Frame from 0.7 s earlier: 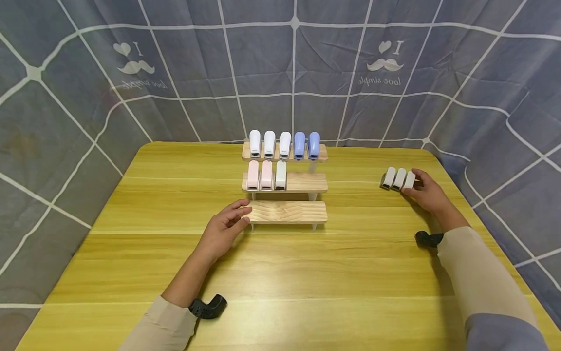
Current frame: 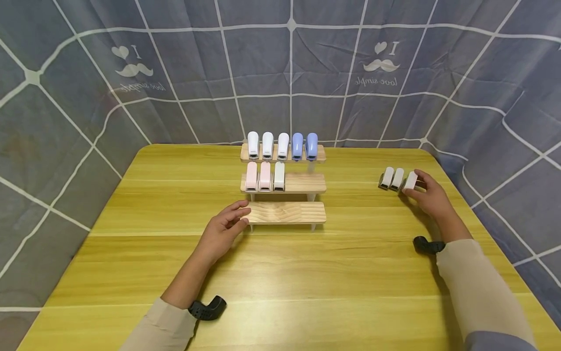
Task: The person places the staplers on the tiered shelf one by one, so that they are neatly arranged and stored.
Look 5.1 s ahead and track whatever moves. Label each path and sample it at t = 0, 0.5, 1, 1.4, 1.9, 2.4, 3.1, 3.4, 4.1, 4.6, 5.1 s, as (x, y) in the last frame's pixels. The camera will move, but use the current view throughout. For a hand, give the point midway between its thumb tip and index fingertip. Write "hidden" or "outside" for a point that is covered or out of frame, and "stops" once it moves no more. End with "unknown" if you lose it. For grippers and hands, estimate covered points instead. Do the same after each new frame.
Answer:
white mini stapler: (410, 181) (406, 179) (392, 178) (378, 178) (348, 176) (330, 177) (303, 182) (296, 181) (294, 178) stops
right hand: (408, 178) (404, 177) (389, 177) (374, 176) (346, 174) (326, 174) (298, 182) (291, 181) (290, 180) stops

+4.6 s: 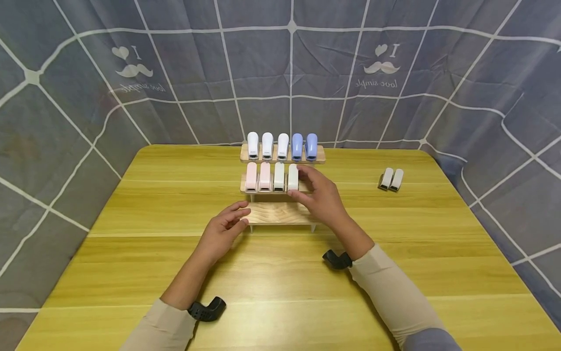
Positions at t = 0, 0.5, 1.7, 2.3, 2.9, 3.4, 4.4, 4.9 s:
right hand: (289, 180) (288, 179) (289, 178) (293, 180) (336, 182) (379, 178) (394, 176) (394, 176)

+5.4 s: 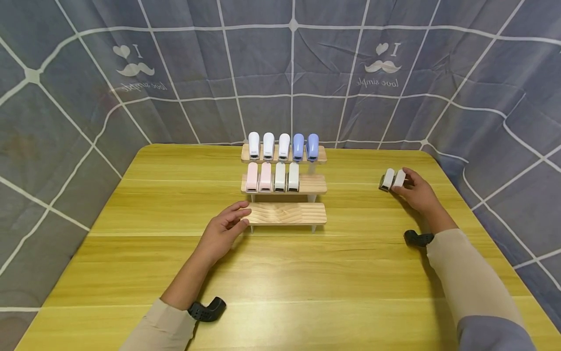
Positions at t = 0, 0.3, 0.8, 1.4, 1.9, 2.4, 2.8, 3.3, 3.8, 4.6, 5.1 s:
white mini stapler: (399, 179) (400, 179) (403, 178) (393, 176) (383, 173) (371, 173) (361, 174) (346, 177) (332, 178) (311, 181) (308, 180)
right hand: (397, 176) (399, 175) (401, 174) (393, 174) (380, 171) (368, 171) (358, 173) (343, 176) (328, 178) (306, 181) (304, 180)

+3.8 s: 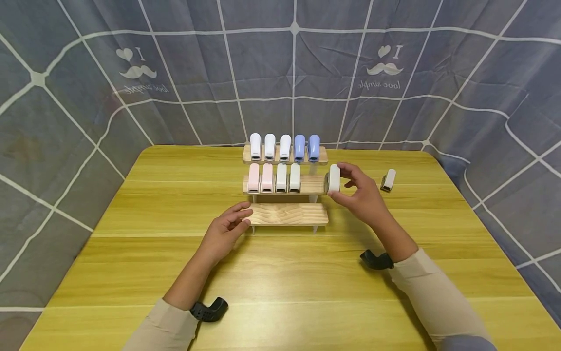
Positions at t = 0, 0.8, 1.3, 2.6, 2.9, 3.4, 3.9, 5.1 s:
white mini stapler: (333, 179) (313, 182) (309, 181) (308, 178) stops
right hand: (329, 179) (308, 182) (306, 181) stops

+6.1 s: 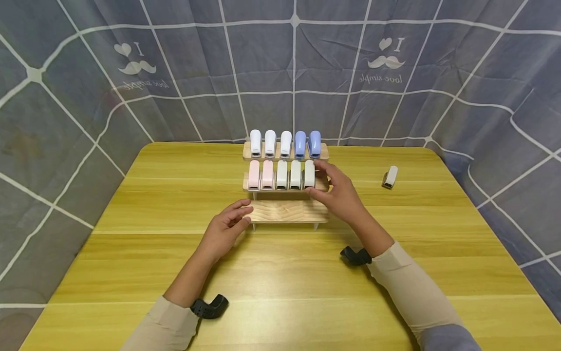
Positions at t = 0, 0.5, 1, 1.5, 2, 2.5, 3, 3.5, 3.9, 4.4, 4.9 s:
white mini stapler: (390, 176) (390, 176) (390, 176) (390, 176) (390, 176) (391, 176) (391, 176) (387, 173) (378, 171) (364, 167) (349, 171)
right hand: (307, 176) (336, 177) (380, 171) (389, 171) (391, 171) (389, 173) (390, 173) (386, 170) (375, 168) (361, 164) (345, 169)

